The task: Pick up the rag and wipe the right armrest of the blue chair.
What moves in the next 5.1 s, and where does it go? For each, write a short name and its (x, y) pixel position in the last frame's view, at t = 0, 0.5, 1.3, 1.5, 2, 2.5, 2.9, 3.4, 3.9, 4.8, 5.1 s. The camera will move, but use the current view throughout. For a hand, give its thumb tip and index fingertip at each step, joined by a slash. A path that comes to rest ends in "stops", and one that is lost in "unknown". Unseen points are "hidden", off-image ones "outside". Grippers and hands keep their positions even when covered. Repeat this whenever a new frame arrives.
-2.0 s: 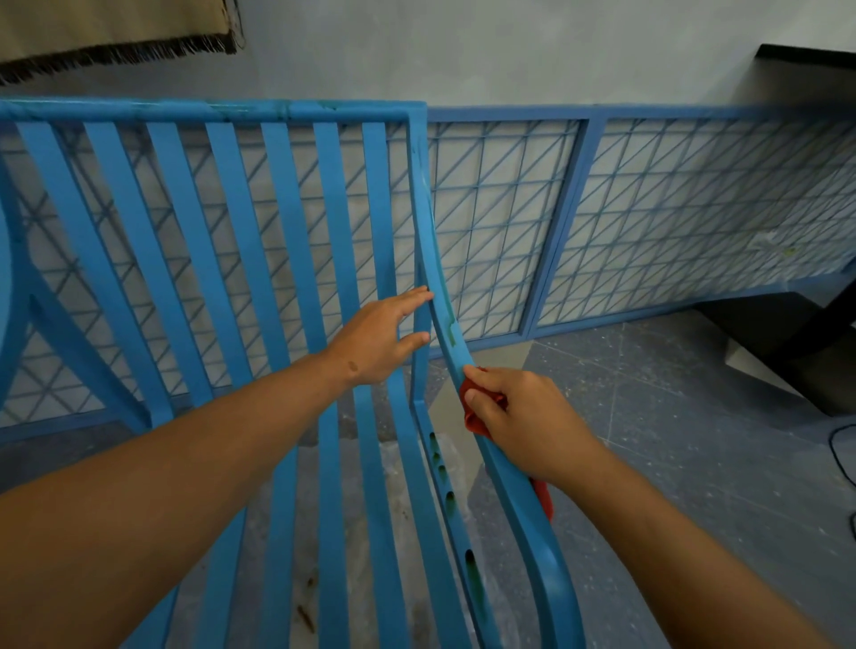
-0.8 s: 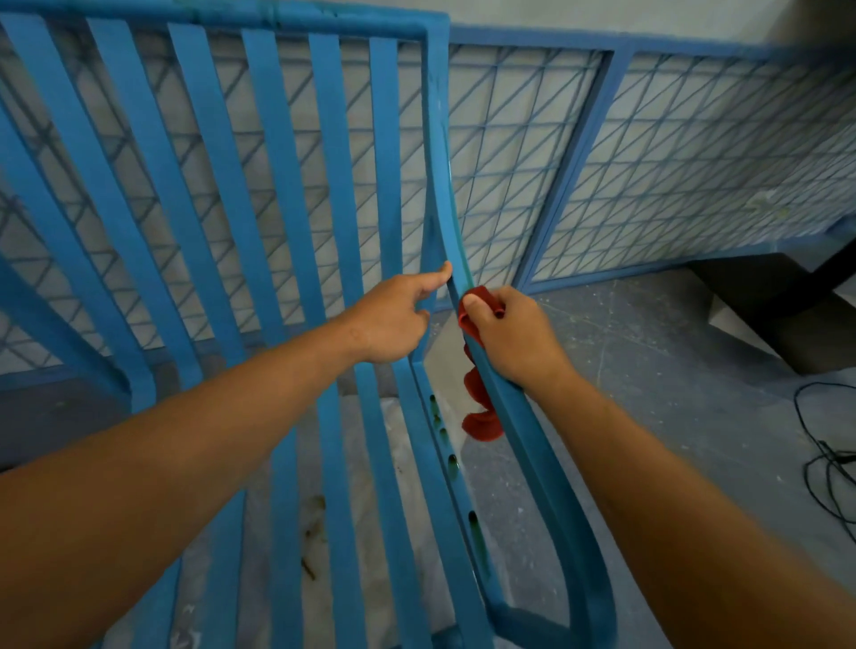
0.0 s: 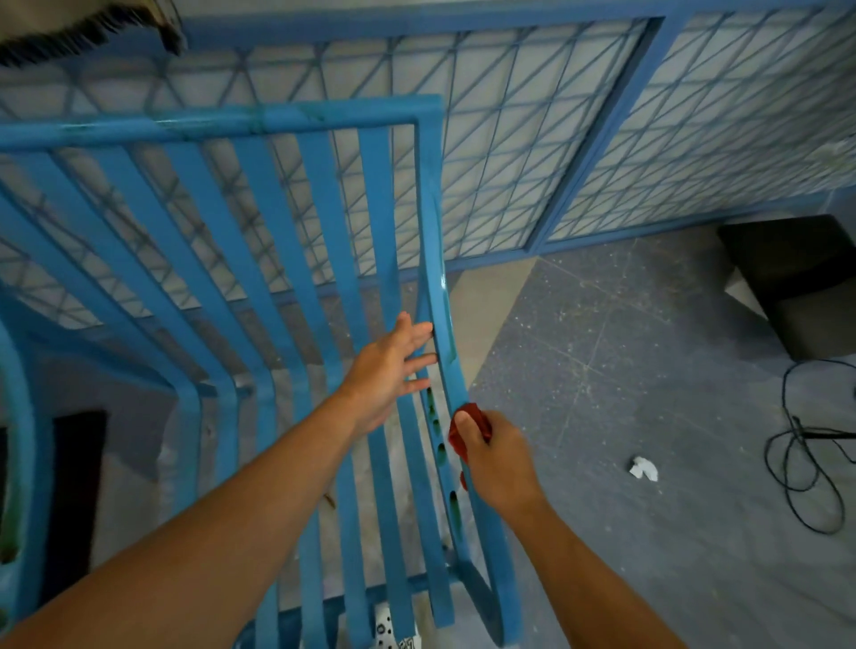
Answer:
red rag: (468, 428) (455, 384) (454, 384) (448, 364) (468, 435) (450, 328) (462, 375) (454, 314) (453, 313) (444, 271) (444, 286)
left hand: (407, 315)/(431, 326) (390, 298)/(432, 319) (386, 313)/(432, 325) (394, 303)/(421, 310) (426, 277)/(428, 268) (422, 265)/(427, 268) (426, 272)/(423, 267) (426, 265)/(427, 275) (429, 256)/(428, 266) (422, 239)/(427, 240) (420, 243)/(425, 241)
right hand: (461, 412)/(459, 429) (452, 368)/(450, 382) (451, 363)/(445, 384) (447, 343)/(440, 354) (466, 418)/(461, 422) (442, 317)/(436, 318) (458, 368)/(454, 351) (449, 305)/(444, 303) (445, 306)/(441, 303) (434, 264)/(434, 259) (438, 280)/(437, 269)

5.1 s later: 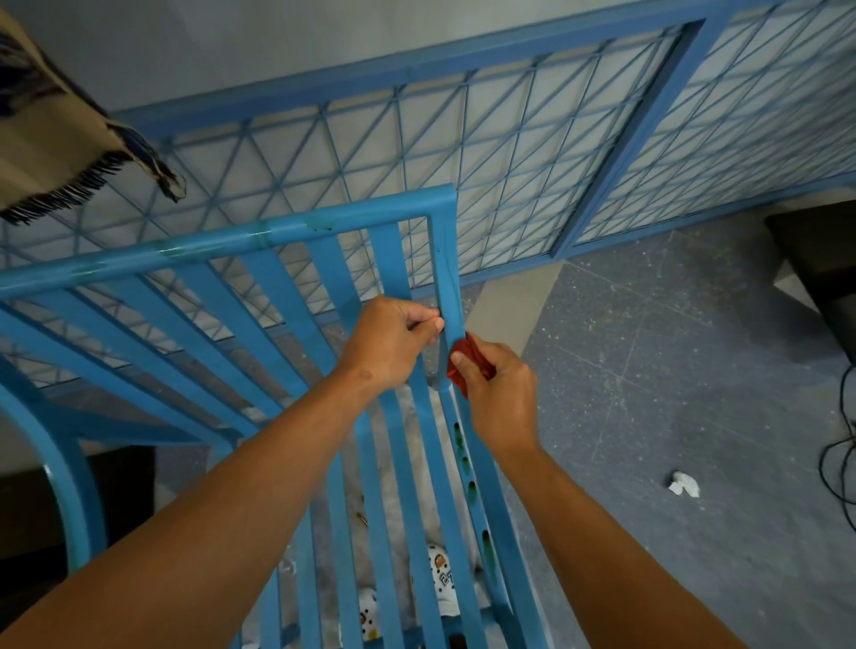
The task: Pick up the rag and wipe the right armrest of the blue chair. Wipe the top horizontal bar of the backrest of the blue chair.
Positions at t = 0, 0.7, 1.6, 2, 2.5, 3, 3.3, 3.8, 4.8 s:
red rag: (467, 361) (463, 314) (462, 293) (470, 341) (463, 307) (458, 242) (457, 287) (447, 203) (410, 210)
left hand: (439, 322)/(445, 317) (434, 296)/(439, 289) (433, 292)/(440, 283) (431, 286)/(443, 283) (428, 285)/(444, 287) (417, 227)/(411, 201) (373, 223)/(368, 192) (374, 221)/(372, 193) (315, 246)/(310, 198)
right hand: (460, 355)/(459, 342) (454, 304)/(453, 296) (453, 282)/(454, 273) (459, 332)/(457, 331) (451, 297)/(451, 288) (431, 239)/(440, 211) (439, 283)/(447, 250) (430, 198)/(432, 170) (388, 210)/(379, 187)

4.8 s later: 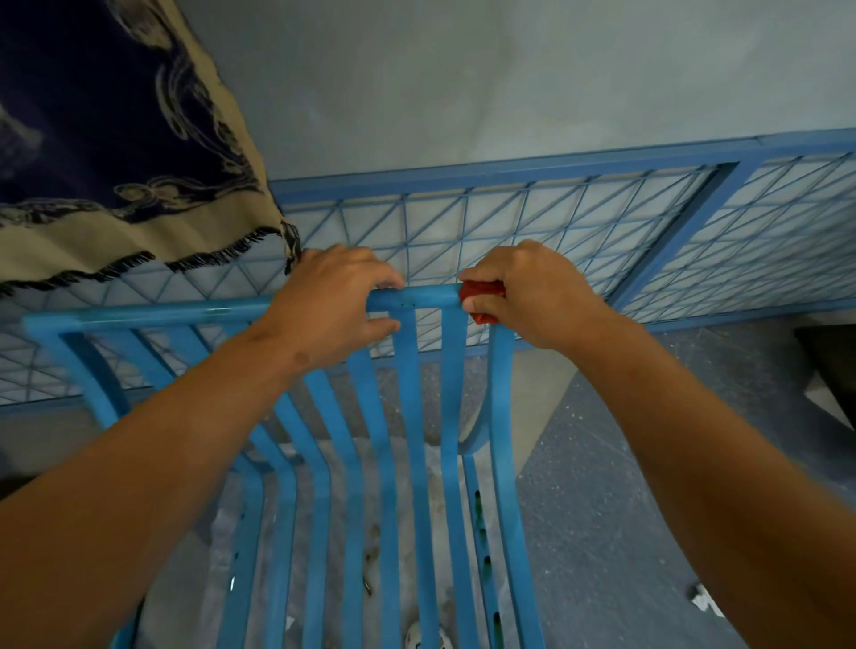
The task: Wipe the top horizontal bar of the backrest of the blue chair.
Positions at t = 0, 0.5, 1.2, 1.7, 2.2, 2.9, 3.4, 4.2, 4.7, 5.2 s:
red rag: (481, 298) (480, 311) (457, 343) (459, 337) (446, 342) (433, 329) (384, 343) (370, 340) (382, 330) (360, 341)
left hand: (401, 319)/(402, 280) (381, 308)/(383, 287) (380, 306)/(379, 280) (379, 303)/(379, 279) (308, 321)/(298, 288) (309, 323)/(299, 287) (304, 326)/(300, 285) (264, 327)/(243, 284) (248, 319)/(225, 301) (248, 317)/(225, 298)
right hand: (464, 297)/(457, 276) (451, 299)/(445, 277) (412, 299)/(403, 289) (401, 288)/(418, 295) (385, 293)/(403, 297) (395, 302)/(398, 301) (325, 321)/(328, 290) (326, 325)/(323, 275) (348, 321)/(363, 299) (324, 313)/(332, 296)

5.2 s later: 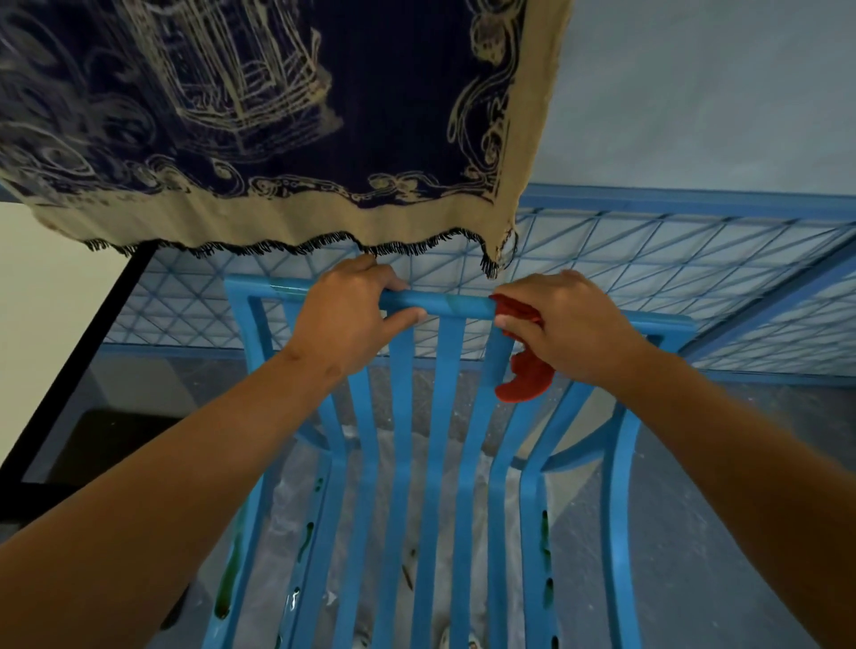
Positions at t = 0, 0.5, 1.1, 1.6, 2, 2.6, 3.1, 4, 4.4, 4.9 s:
red rag: (524, 351) (506, 354) (604, 357) (474, 357) (504, 352) (442, 350) (508, 352) (488, 355) (390, 307) (420, 349)
left hand: (423, 310)/(400, 287) (423, 309)/(399, 287) (419, 308)/(398, 287) (416, 309)/(397, 285) (384, 322)/(377, 278) (370, 325)/(365, 284) (365, 327)/(362, 282) (319, 323)/(312, 274) (313, 326)/(305, 279) (312, 325)/(305, 278)
right hand: (497, 318)/(498, 302) (456, 310)/(472, 303) (579, 324)/(588, 310) (431, 304)/(455, 301) (486, 309)/(490, 297) (400, 289)/(424, 299) (499, 304)/(512, 300) (491, 306)/(505, 292) (391, 293)/(410, 296) (403, 300)/(419, 300)

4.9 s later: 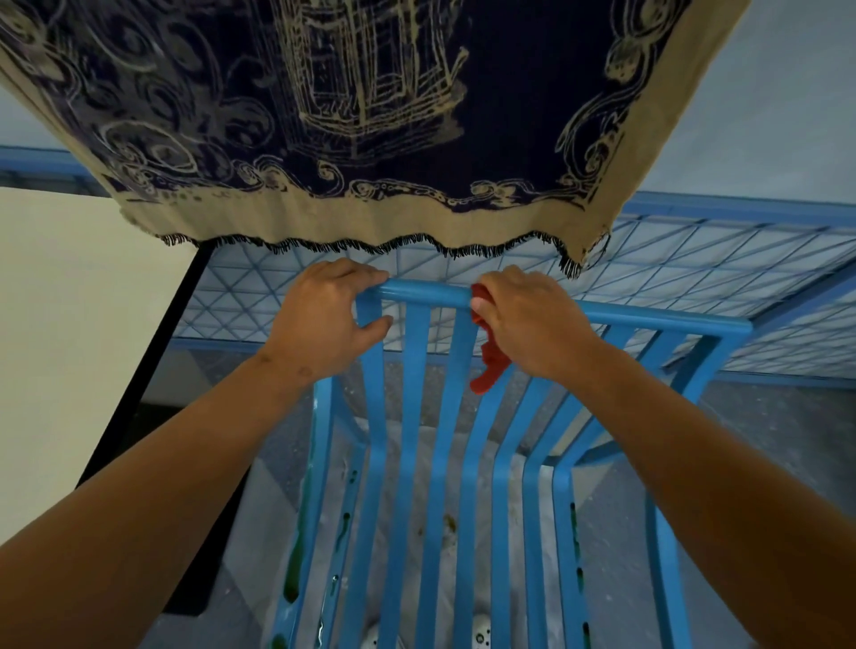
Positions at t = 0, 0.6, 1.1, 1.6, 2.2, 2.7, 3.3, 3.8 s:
red rag: (490, 345) (467, 350) (554, 347) (441, 303) (510, 344) (375, 296) (448, 340) (347, 328)
left hand: (387, 321)/(379, 276) (386, 318)/(378, 275) (390, 319)/(381, 277) (387, 318)/(380, 276) (336, 314)/(290, 255) (318, 337)/(315, 282) (300, 319)/(294, 267) (297, 337)/(284, 265)
right hand: (476, 299)/(487, 298) (427, 298)/(448, 292) (540, 325)/(550, 292) (429, 304)/(450, 287) (491, 315)/(501, 294) (376, 301)/(383, 278) (431, 306)/(435, 279) (322, 292)/(334, 272)

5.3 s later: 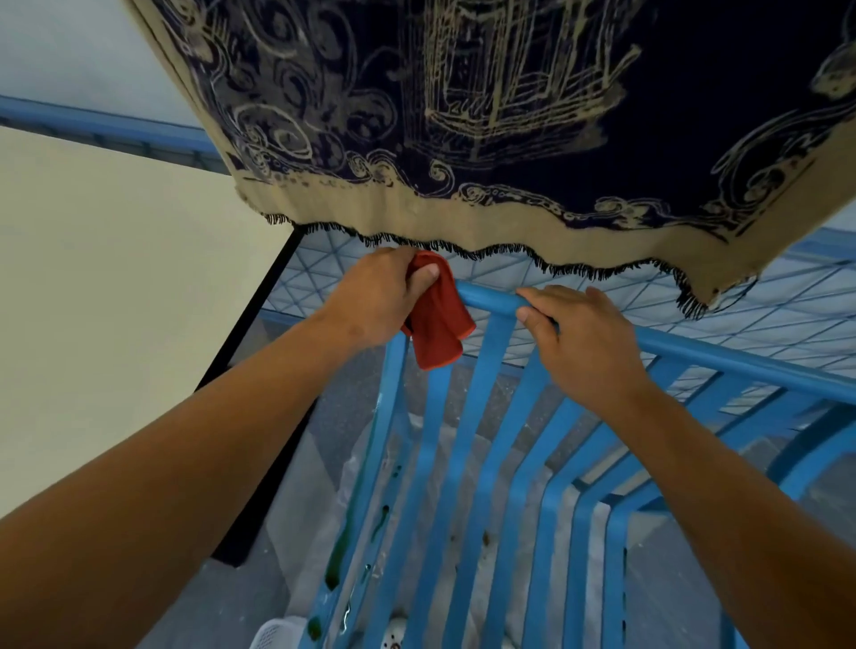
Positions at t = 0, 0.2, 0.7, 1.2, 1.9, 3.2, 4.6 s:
red rag: (436, 310) (424, 316) (402, 343) (418, 400) (402, 376) (402, 387) (401, 325)
left hand: (432, 267)/(419, 272) (419, 266)/(415, 259) (406, 314)/(402, 306) (404, 337)/(424, 379) (404, 274)/(403, 274) (399, 271)/(400, 271) (349, 432)/(369, 381)
right hand: (529, 306)/(526, 290) (529, 308)/(525, 289) (455, 370)/(455, 325) (405, 391)/(420, 353) (400, 352)/(405, 347) (397, 355)/(398, 353) (399, 333)/(401, 301)

